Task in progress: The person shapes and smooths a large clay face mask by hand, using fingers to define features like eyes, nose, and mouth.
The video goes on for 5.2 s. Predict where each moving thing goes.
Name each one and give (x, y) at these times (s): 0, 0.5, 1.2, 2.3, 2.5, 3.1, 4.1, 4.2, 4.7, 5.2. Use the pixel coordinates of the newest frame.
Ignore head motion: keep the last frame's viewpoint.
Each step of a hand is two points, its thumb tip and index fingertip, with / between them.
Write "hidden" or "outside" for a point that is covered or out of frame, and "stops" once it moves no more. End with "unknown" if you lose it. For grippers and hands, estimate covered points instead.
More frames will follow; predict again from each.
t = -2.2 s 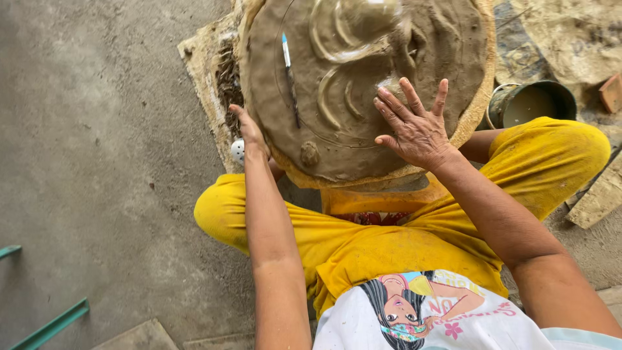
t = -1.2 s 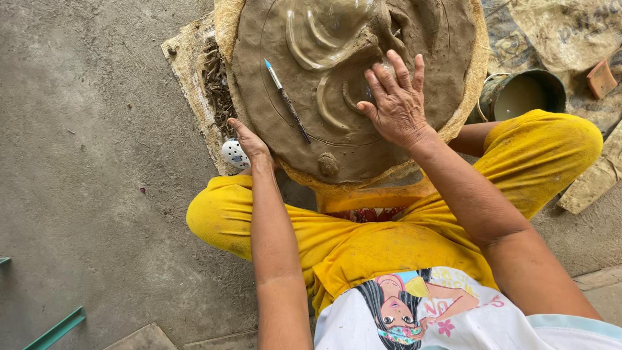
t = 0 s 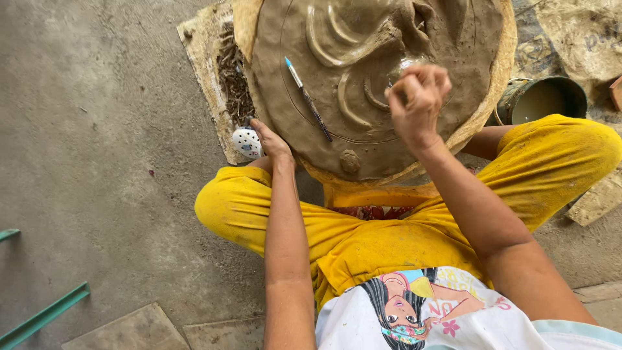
large round clay face mask: (374, 60) (371, 54) (373, 57) (376, 57) (376, 57) (386, 47) (387, 69) (386, 71) (373, 66) (373, 66)
left hand: (250, 119)/(251, 118) (249, 84)/(225, 65) (251, 104)/(224, 94) (230, 121)/(235, 115) (241, 118)/(247, 113) (209, 74)/(218, 59) (227, 92)/(232, 62) (228, 92)/(231, 62) (228, 89)/(227, 65) (206, 76)/(188, 57)
right hand: (392, 84)/(396, 88) (373, 87)/(379, 80) (389, 84)/(393, 88) (526, 117)/(531, 109) (549, 107)/(556, 105) (444, 55)/(442, 57) (364, 115)/(352, 110) (364, 115)/(352, 109) (373, 98)/(360, 93) (378, 81)/(380, 78)

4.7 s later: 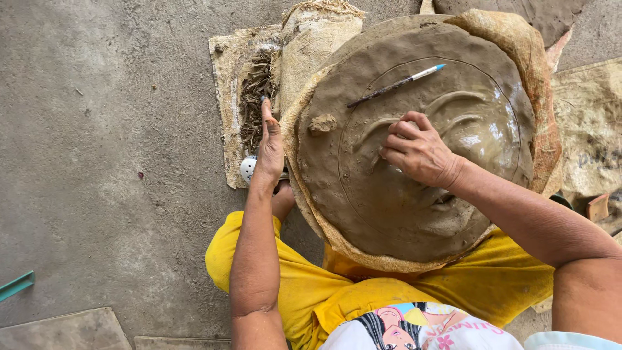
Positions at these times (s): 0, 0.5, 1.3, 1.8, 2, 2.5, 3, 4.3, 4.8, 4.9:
left hand: (268, 121)/(265, 98) (256, 106)/(236, 83) (267, 107)/(256, 77) (263, 108)/(254, 79) (258, 108)/(249, 84) (263, 110)/(252, 84) (263, 111)/(252, 81) (279, 117)/(263, 84) (296, 118)/(298, 85) (295, 117)/(300, 86)
right hand: (395, 160)/(384, 153) (400, 147)/(402, 145) (382, 160)/(375, 156) (363, 197)/(355, 196) (374, 230)/(367, 221) (412, 227)/(417, 226) (381, 252)/(383, 247) (357, 169)/(386, 136) (347, 177)/(364, 140) (345, 179)/(360, 142)

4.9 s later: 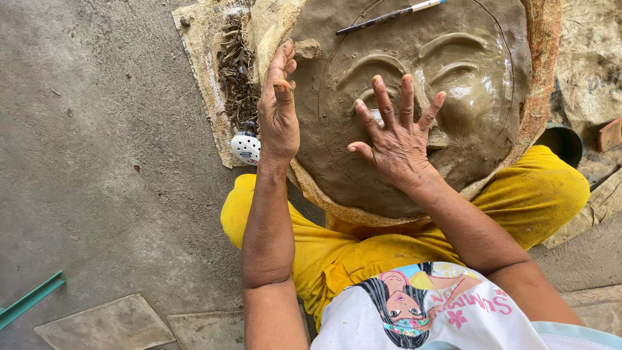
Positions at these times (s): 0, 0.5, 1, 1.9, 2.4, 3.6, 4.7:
right hand: (347, 146)/(360, 101) (341, 158)/(349, 119) (339, 157)/(360, 114) (396, 124)/(405, 82) (389, 138)/(402, 88) (409, 111)/(412, 76) (423, 105)/(412, 80)

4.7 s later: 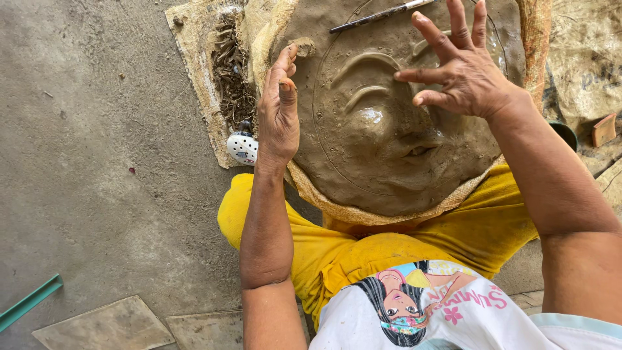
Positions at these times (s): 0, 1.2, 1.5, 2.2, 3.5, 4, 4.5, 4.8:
right hand: (419, 105)/(408, 79) (436, 106)/(417, 88) (424, 99)/(411, 81) (370, 118)/(398, 61) (359, 85)/outside (369, 87)/outside (378, 80)/outside (350, 100)/(344, 3)

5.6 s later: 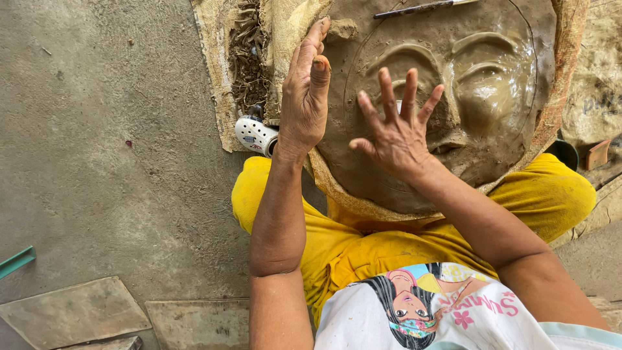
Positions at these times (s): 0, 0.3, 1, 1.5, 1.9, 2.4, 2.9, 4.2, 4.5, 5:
right hand: (350, 141)/(366, 90) (356, 135)/(360, 85) (365, 134)/(353, 89) (369, 152)/(352, 109) (368, 150)/(349, 106) (376, 173)/(353, 132) (368, 153)/(354, 105) (364, 139)/(393, 99) (359, 152)/(380, 107) (388, 153)/(391, 143)

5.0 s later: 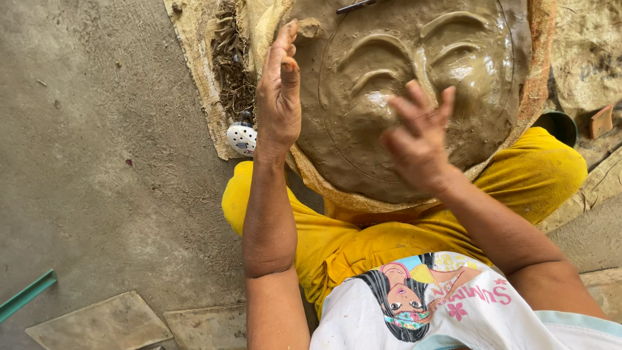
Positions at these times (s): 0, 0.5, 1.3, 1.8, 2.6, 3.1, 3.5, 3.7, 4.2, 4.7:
left hand: (287, 71)/(289, 26) (300, 67)/(266, 34) (308, 73)/(276, 30) (305, 73)/(274, 30) (305, 72)/(276, 29) (305, 75)/(277, 30) (307, 72)/(276, 29) (307, 73)/(275, 29) (309, 72)/(278, 32) (302, 69)/(267, 22)
right hand: (379, 147)/(381, 135) (402, 125)/(390, 89) (399, 121)/(394, 88) (375, 73)/(385, 79) (363, 109)/(379, 71) (353, 116)/(390, 68) (347, 113)/(380, 60) (337, 126)/(352, 74) (392, 48)/(401, 60) (397, 124)/(402, 99)

